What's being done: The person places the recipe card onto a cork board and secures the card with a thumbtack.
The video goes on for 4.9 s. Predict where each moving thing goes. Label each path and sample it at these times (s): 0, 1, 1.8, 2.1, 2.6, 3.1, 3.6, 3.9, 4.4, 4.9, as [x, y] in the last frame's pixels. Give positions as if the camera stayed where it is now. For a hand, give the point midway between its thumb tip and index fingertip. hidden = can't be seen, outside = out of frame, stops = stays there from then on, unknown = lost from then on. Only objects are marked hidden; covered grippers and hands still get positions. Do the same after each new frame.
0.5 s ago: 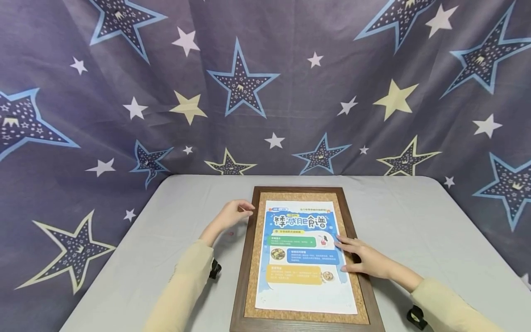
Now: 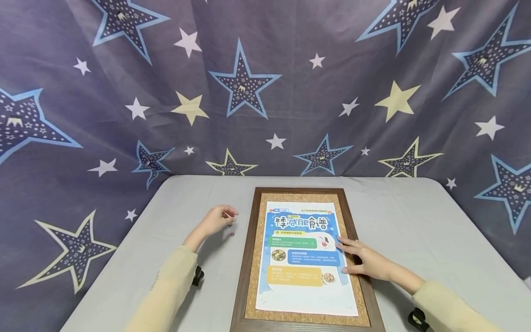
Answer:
left hand: [231, 216] [226, 225] [226, 225] [226, 224] [226, 223] [228, 222] stops

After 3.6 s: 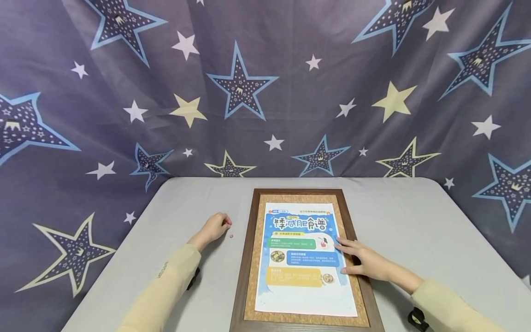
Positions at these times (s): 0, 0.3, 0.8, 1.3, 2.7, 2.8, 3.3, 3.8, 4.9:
black thumbtack: hidden hidden hidden [229, 225] [270, 240] [273, 242] [291, 256] [312, 270] [337, 301]
left hand: [225, 224] [226, 224] [225, 222] [227, 221] [266, 238] [268, 240] [287, 255] [307, 268] [331, 297]

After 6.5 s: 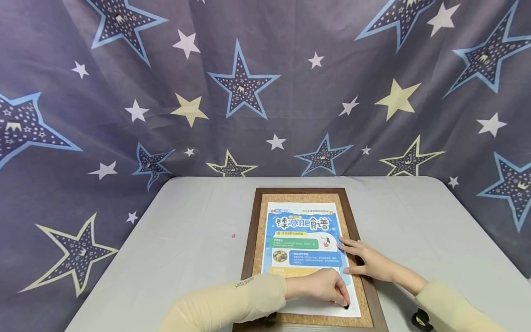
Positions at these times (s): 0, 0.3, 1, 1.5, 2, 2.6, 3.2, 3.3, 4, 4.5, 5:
left hand: [341, 302] [341, 303] [344, 305] [344, 305] [344, 304] [344, 304] [343, 304] [343, 304] [341, 301] [321, 274] [293, 247]

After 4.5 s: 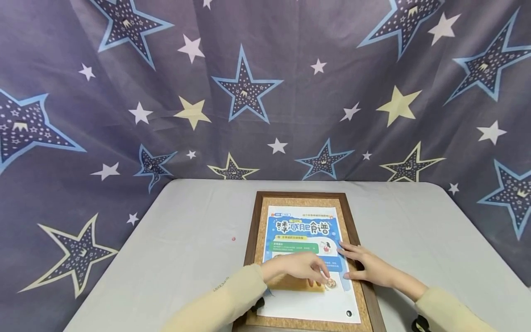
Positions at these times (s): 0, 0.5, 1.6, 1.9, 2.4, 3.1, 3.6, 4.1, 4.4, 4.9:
left hand: [321, 279] [293, 251] [243, 236] [236, 237] [231, 240] stops

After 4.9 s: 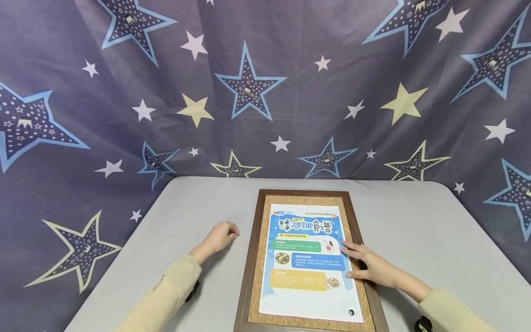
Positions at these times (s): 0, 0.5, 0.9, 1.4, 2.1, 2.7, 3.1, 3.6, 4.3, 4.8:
pink thumbtack: [236, 236] [238, 234] [243, 236] [252, 248] [262, 270] [267, 287] [268, 295] [268, 300] stops
left hand: [232, 235] [235, 232] [241, 235] [249, 247] [260, 269] [263, 283] [264, 291] [264, 297] stops

